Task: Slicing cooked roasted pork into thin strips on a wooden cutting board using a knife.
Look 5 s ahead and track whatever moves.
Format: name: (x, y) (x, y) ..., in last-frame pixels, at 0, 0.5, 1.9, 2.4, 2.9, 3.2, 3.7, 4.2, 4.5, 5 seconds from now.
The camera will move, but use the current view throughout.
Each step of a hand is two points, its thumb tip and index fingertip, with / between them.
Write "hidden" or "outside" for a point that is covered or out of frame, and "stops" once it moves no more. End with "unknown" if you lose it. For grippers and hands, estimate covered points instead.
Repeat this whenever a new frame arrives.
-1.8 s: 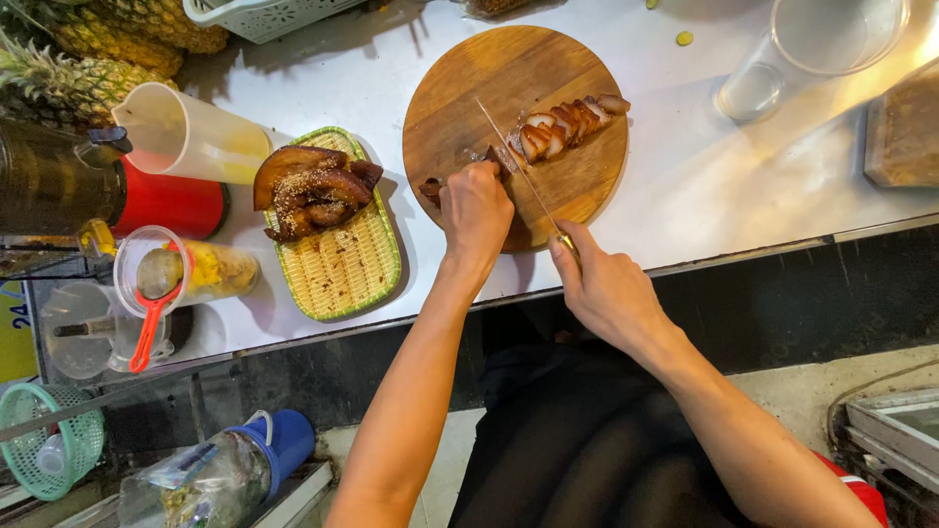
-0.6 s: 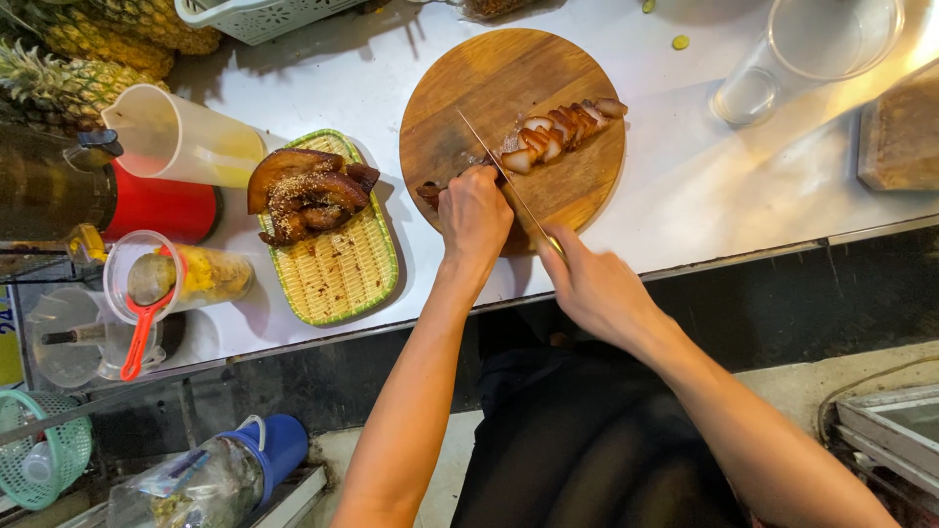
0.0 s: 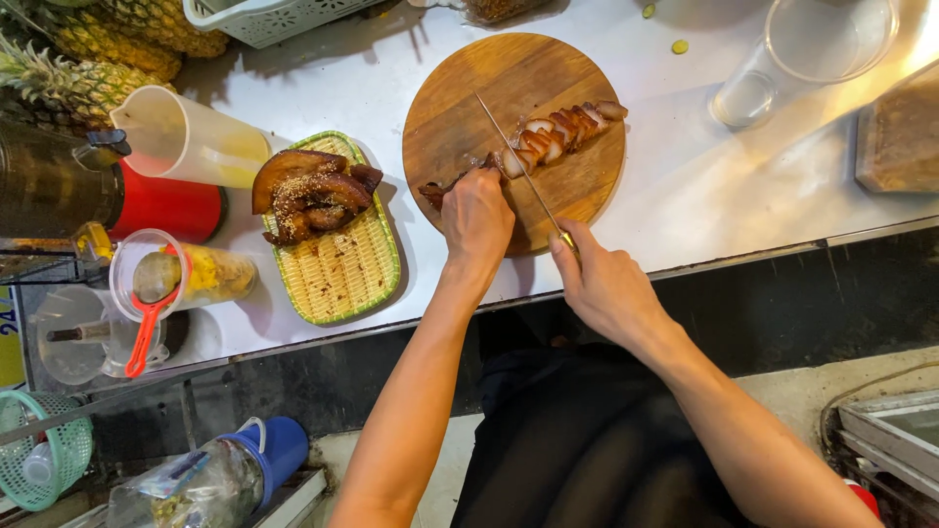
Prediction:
kitchen knife with brass handle: (530, 180) (545, 209) (532, 217) (541, 218) (526, 213) (522, 211) (508, 190) (515, 194) (528, 202) (515, 201)
right hand: (555, 244)/(565, 222) (577, 271)/(581, 250) (561, 278)/(567, 255) (575, 277)/(576, 260) (561, 283)/(567, 254) (556, 277)/(561, 250) (538, 249)/(547, 232) (547, 251)/(551, 232) (562, 266)/(564, 241) (545, 267)/(551, 242)

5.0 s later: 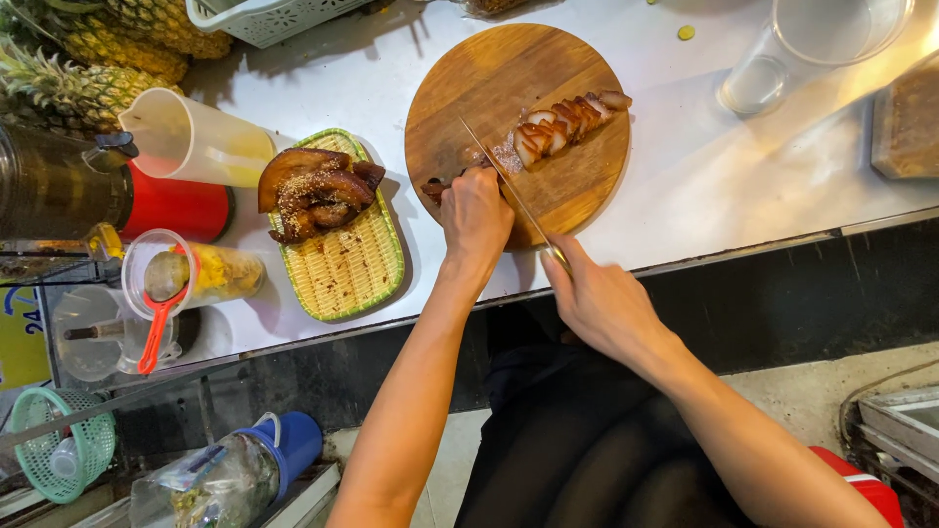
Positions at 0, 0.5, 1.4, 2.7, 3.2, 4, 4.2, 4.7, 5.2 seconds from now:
kitchen knife with brass handle: (516, 195) (503, 175) (521, 193) (515, 198) (532, 198) (520, 212) (497, 180) (517, 196) (516, 213)
right hand: (548, 261)/(554, 236) (533, 234)/(540, 217) (555, 261)/(561, 236) (545, 257)/(551, 236) (560, 262)/(569, 237) (553, 275)/(562, 249) (532, 242)/(544, 230) (555, 254)/(558, 233) (553, 283)/(560, 253)

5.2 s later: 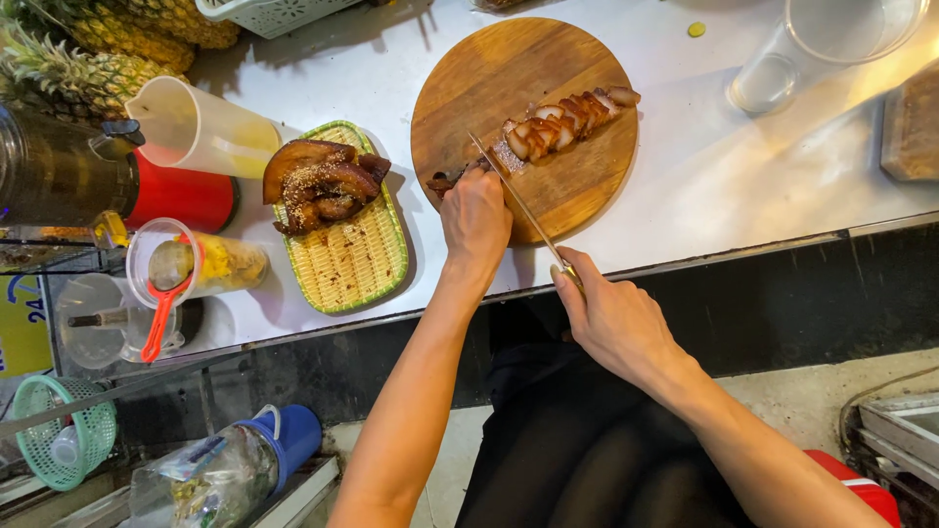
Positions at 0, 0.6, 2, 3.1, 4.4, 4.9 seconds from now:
kitchen knife with brass handle: (524, 210) (510, 187) (510, 192) (514, 199) (512, 192) (517, 209)
right hand: (560, 280)/(567, 250) (542, 249)/(549, 226) (546, 258)/(550, 232) (550, 264)/(555, 239) (544, 253)/(551, 229) (552, 275)/(555, 247)

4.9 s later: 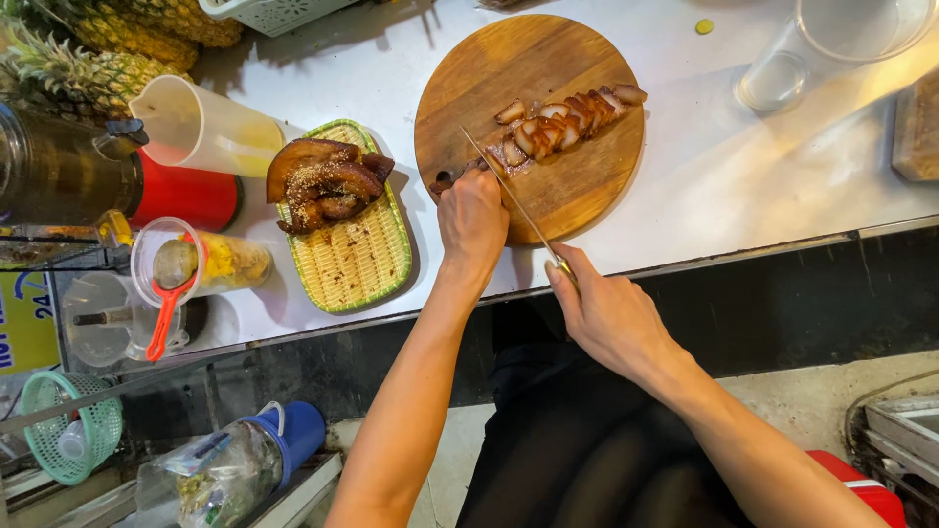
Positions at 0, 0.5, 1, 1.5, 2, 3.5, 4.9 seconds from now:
kitchen knife with brass handle: (519, 207) (524, 214) (529, 213) (532, 204) (497, 175) (517, 213) (545, 184)
left hand: (491, 200)/(494, 195) (490, 194)/(493, 191) (490, 194)/(496, 189) (481, 192)/(488, 187) (484, 191)/(488, 191) (481, 198)/(485, 194) (477, 188)/(481, 175)
right hand: (554, 274)/(557, 246) (557, 278)/(563, 252) (562, 277)/(569, 253) (560, 263)/(569, 238) (531, 245)/(542, 229) (555, 287)/(561, 258) (574, 249)/(581, 229)

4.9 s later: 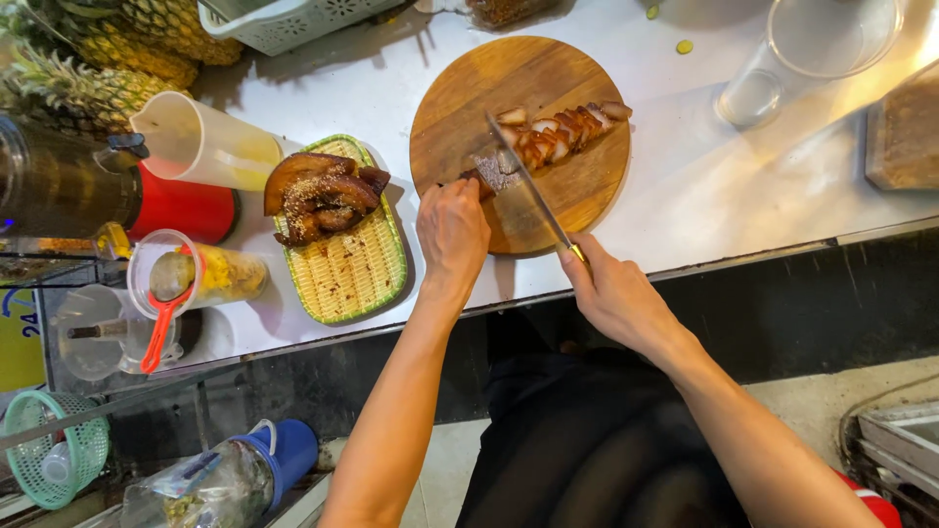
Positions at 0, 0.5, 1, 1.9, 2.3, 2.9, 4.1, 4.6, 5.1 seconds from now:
kitchen knife with brass handle: (536, 194) (520, 203) (503, 187) (502, 185) (517, 194) (496, 188) (530, 185) (505, 203) (513, 207)
right hand: (564, 255)/(571, 236) (553, 269)/(560, 240) (536, 247)/(545, 225) (535, 244)/(543, 224) (549, 258)/(557, 231) (530, 254)/(539, 232) (563, 242)/(569, 223) (543, 267)/(545, 238) (545, 272)/(549, 245)

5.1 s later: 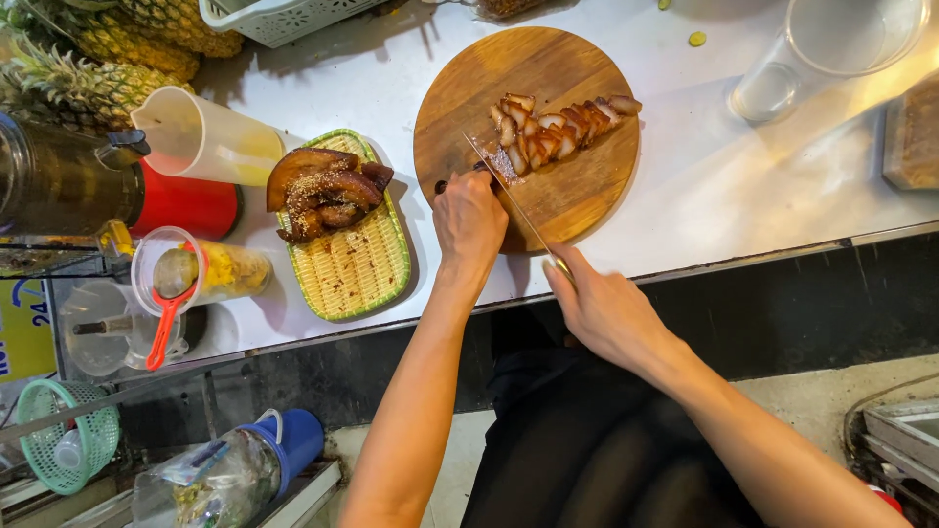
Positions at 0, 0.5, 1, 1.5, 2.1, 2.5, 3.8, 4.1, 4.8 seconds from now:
kitchen knife with brass handle: (518, 207) (524, 216) (528, 191) (508, 198) (490, 173) (498, 186) (491, 180) (515, 213) (512, 198)
right hand: (551, 273)/(555, 244) (557, 280)/(561, 255) (561, 256)/(568, 230) (541, 261)/(546, 235) (530, 242)/(536, 219) (533, 245)/(541, 226) (526, 242)/(534, 225) (548, 271)/(553, 248) (548, 265)/(553, 240)

